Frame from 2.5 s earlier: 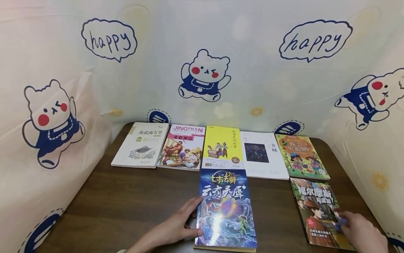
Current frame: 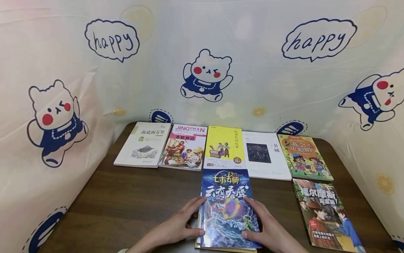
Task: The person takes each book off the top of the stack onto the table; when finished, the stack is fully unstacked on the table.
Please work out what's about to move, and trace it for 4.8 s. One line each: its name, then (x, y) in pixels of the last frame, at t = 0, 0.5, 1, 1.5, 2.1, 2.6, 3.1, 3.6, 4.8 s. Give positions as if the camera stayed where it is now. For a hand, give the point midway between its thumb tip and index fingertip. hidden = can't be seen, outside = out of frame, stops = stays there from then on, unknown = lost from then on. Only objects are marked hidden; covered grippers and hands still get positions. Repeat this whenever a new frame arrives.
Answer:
dark blue fantasy book: (229, 207) (232, 208) (237, 212) (245, 216) (260, 217) (278, 212) (287, 211) (284, 212) (278, 213)
right hand: (237, 214) (241, 214) (251, 218) (261, 223) (283, 222) (298, 219) (308, 220) (302, 222) (291, 231)

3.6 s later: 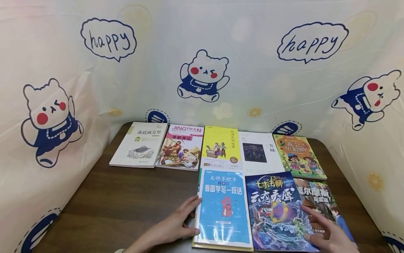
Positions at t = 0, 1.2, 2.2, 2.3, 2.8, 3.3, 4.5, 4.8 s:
right hand: (297, 220) (287, 228) (249, 218) (245, 218) (237, 221) (235, 220) (241, 222) (238, 220)

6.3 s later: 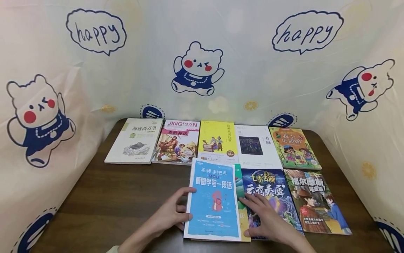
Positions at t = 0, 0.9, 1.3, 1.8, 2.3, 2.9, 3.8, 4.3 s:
light blue writing workbook: (213, 198) (188, 183) (176, 179) (159, 180) (166, 192) (162, 197) stops
left hand: (189, 202) (165, 188) (152, 185) (134, 185) (143, 194) (139, 200) (141, 202) (145, 202)

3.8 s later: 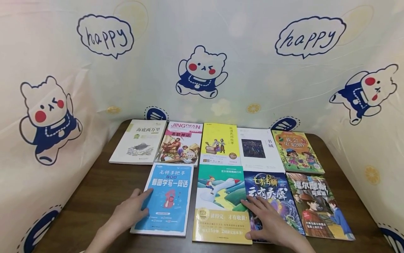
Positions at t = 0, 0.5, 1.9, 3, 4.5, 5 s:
left hand: (144, 202) (148, 202) (155, 201) (196, 211) (199, 218) (199, 216)

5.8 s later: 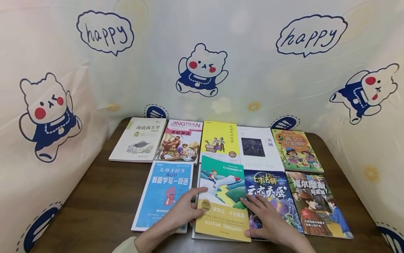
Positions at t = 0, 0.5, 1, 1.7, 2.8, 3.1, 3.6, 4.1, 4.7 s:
green and yellow book: (222, 197) (216, 195) (201, 187) (181, 175) (145, 169) (138, 169) (121, 174) (110, 182) (104, 194)
left hand: (201, 200) (195, 197) (181, 192) (160, 183) (120, 175) (111, 175) (94, 180) (82, 184) (76, 197)

